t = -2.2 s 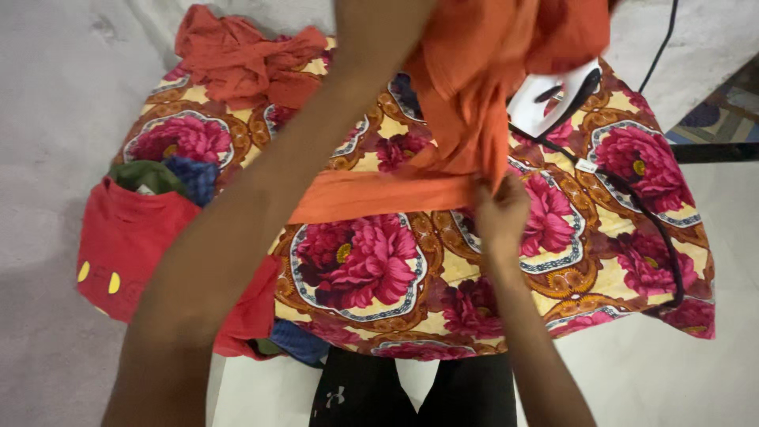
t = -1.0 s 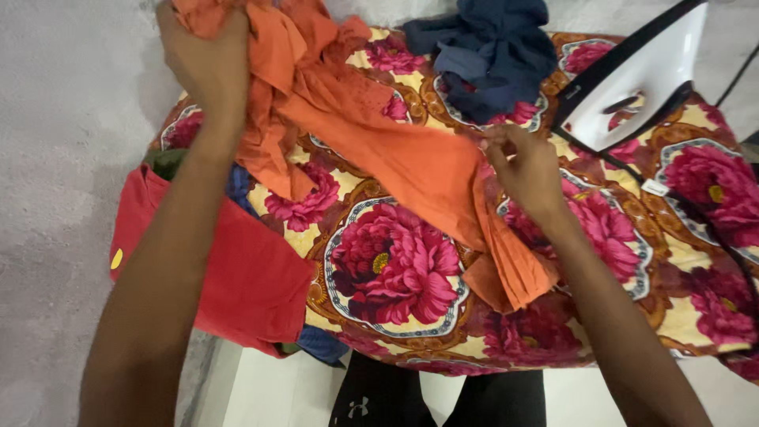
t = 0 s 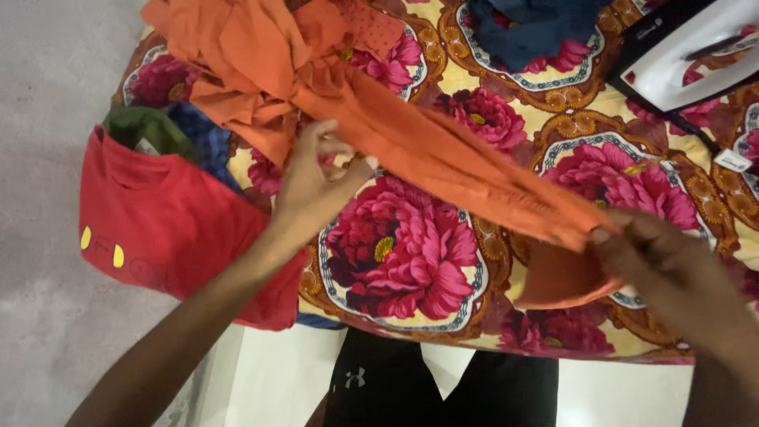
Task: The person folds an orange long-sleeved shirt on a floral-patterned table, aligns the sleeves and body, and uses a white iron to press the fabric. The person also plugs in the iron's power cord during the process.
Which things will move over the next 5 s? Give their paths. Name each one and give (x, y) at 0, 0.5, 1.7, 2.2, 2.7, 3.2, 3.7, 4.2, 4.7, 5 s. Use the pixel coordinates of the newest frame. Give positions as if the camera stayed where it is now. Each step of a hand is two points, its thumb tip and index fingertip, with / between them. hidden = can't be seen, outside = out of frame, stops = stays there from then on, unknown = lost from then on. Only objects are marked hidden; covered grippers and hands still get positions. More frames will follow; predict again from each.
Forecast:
orange long-sleeved shirt: (338, 97) (339, 103) (367, 91) (372, 93) (376, 92) (358, 94) (361, 102) (350, 106) (343, 100) (351, 92)
left hand: (363, 155)/(331, 121) (363, 154)/(360, 153) (509, 231)/(513, 219) (550, 236)/(567, 223) (559, 255)/(561, 246) (433, 139)/(433, 97) (462, 207)/(460, 178) (466, 220)/(469, 212) (457, 214)/(452, 199) (407, 172)/(407, 150)
right hand: (606, 241)/(592, 225) (681, 230)/(675, 218) outside (738, 264)/outside outside (643, 263)/(673, 220) (624, 206)/(656, 185) (532, 141)/(546, 137) (531, 140)/(549, 137) (536, 138)/(550, 128)

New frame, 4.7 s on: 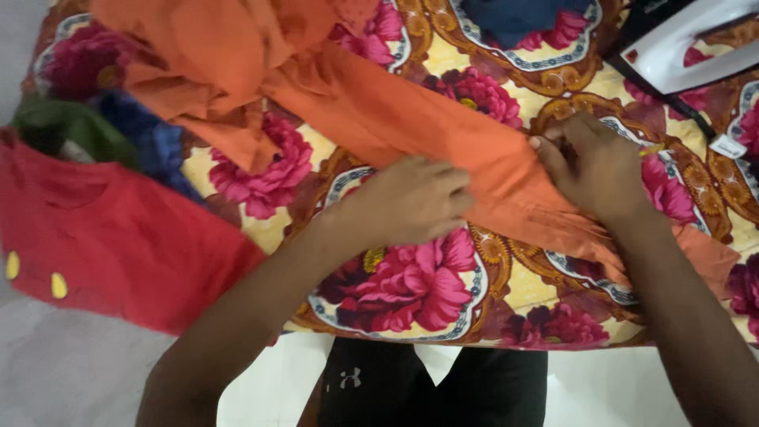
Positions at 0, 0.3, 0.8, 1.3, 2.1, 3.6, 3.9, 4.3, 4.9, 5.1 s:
orange long-sleeved shirt: (326, 93) (335, 82) (341, 83) (347, 83) (342, 88) (322, 90) (328, 89) (345, 100) (371, 92) (381, 94)
left hand: (456, 225)/(450, 209) (400, 177)/(399, 151) (320, 124)/(330, 108) (327, 119)/(316, 110) (334, 136)/(314, 110) (379, 182)/(380, 173) (400, 195)/(405, 182) (417, 212)/(422, 199) (526, 238)/(542, 226) (525, 250)/(545, 237)
right hand: (535, 142)/(554, 139) (540, 140)/(555, 128) (405, 63)/(416, 56) (367, 43)/(383, 43) (370, 47)/(375, 36) (404, 76)/(414, 70) (501, 118)/(516, 109) (524, 130)/(533, 123) (635, 183)/(648, 170) (643, 189)/(654, 177)

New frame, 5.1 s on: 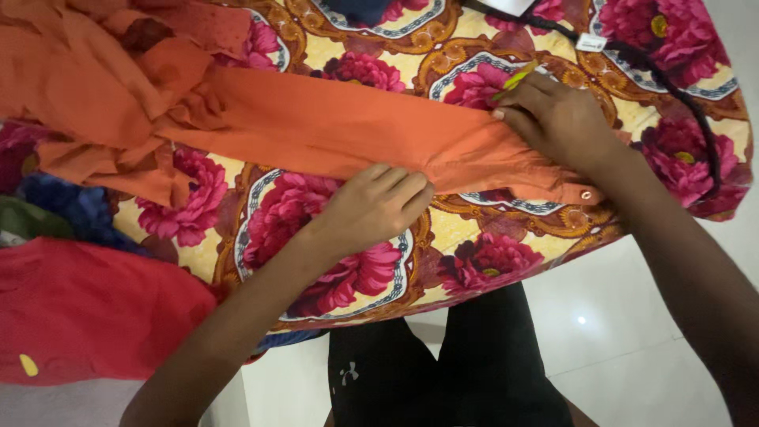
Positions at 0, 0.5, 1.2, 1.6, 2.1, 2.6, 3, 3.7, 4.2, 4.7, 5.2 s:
orange long-sleeved shirt: (225, 109) (227, 110) (219, 109) (222, 109) (224, 112) (226, 113) (220, 123) (222, 115) (214, 116) (215, 114) (208, 116)
left hand: (409, 206)/(420, 189) (467, 204)/(475, 180) (475, 214)/(480, 197) (507, 229)/(521, 207) (513, 238)/(526, 218) (513, 239)/(525, 223) (493, 237)/(499, 204) (378, 205)/(371, 105) (333, 162)/(330, 103) (309, 188)/(296, 95) (309, 192)/(297, 94)
right hand: (497, 120)/(504, 106) (571, 213)/(581, 177) (592, 226)/(599, 209) (569, 141)/(586, 124) (580, 143)/(591, 134) (589, 142)/(598, 135) (582, 146)/(589, 127) (436, 208)/(430, 132) (423, 183)/(425, 117) (350, 194)/(330, 117) (351, 201)/(331, 119)

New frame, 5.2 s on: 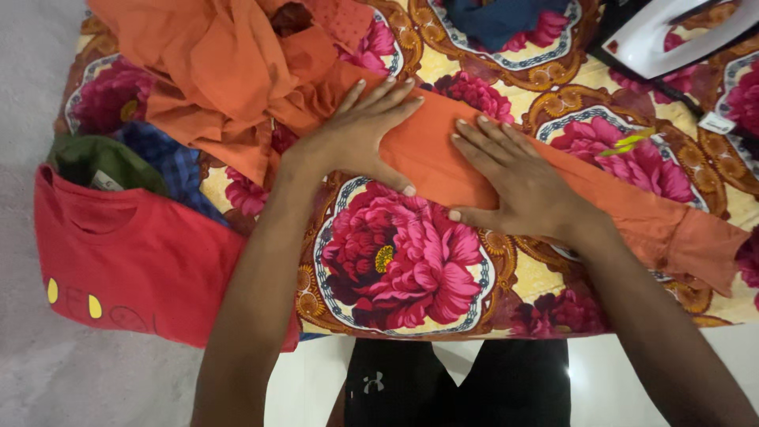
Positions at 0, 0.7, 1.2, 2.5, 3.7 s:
orange long-sleeved shirt: (332, 101) (343, 99) (339, 101) (332, 105) (309, 112)
white and black electric iron: (670, 30) (670, 30) (670, 30) (603, 183) (442, 126)
left hand: (405, 198)/(417, 95) (415, 180)/(406, 82) (469, 194)/(472, 108) (440, 199)/(416, 89) (325, 71)/(341, 35)
right hand: (454, 219)/(456, 132) (557, 248)/(580, 161) (694, 137)/(706, 123) (600, 179)/(657, 142) (408, 114)/(458, 79)

